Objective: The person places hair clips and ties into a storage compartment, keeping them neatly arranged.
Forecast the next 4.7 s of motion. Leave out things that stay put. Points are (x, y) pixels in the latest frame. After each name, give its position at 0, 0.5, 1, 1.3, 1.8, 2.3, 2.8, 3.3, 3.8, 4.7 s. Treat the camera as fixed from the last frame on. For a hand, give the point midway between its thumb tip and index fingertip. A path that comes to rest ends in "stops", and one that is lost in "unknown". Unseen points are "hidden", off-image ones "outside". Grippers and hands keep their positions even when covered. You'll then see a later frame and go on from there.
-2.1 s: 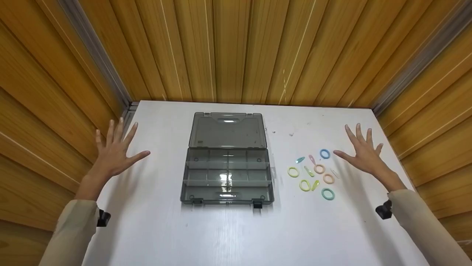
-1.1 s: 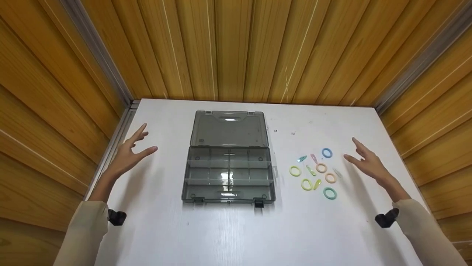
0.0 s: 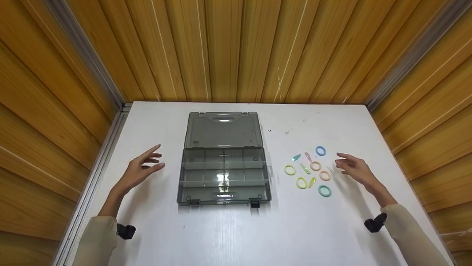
peach hair tie: (324, 175) (324, 175) (324, 175) (324, 175) (323, 176) (325, 178) (320, 176) (298, 169) (269, 169) (228, 168)
left hand: (166, 157) (175, 167) (184, 176) (186, 178) stops
right hand: (342, 161) (338, 167) (335, 174) (332, 176) (330, 176) (333, 177) (329, 173) (306, 169) (277, 168) (236, 169)

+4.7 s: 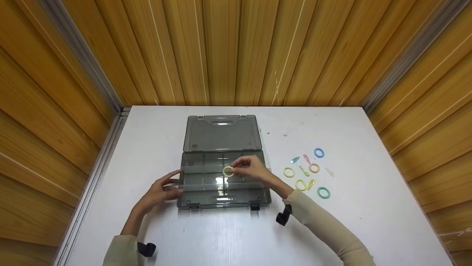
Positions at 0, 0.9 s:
peach hair tie: (228, 171) (202, 181)
right hand: (235, 172) (209, 182)

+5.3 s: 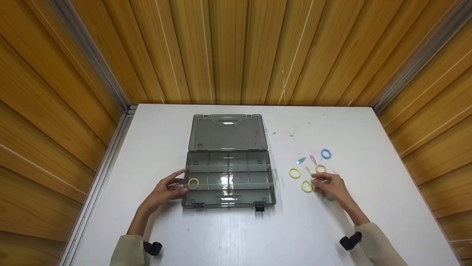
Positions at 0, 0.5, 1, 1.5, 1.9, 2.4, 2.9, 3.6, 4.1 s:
yellow hair tie: (307, 186) (307, 186) (306, 187) (300, 178) (282, 170) (251, 168) (229, 171) (212, 178) (206, 183)
right hand: (317, 182) (312, 183) (311, 184) (305, 176) (289, 168) (257, 167) (236, 171) (219, 178) (213, 181)

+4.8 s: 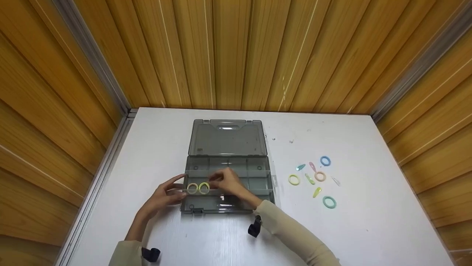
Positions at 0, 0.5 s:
right hand: (213, 184) (246, 173)

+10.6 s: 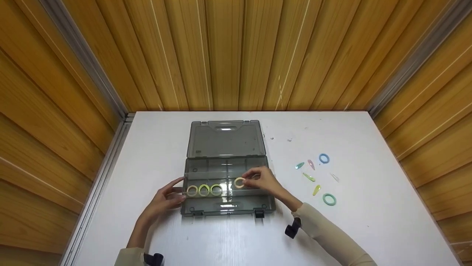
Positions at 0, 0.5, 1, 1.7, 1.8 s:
peach hair tie: (240, 183) (232, 187) (229, 190) stops
right hand: (247, 183) (238, 186) (237, 188) (243, 182) (249, 177)

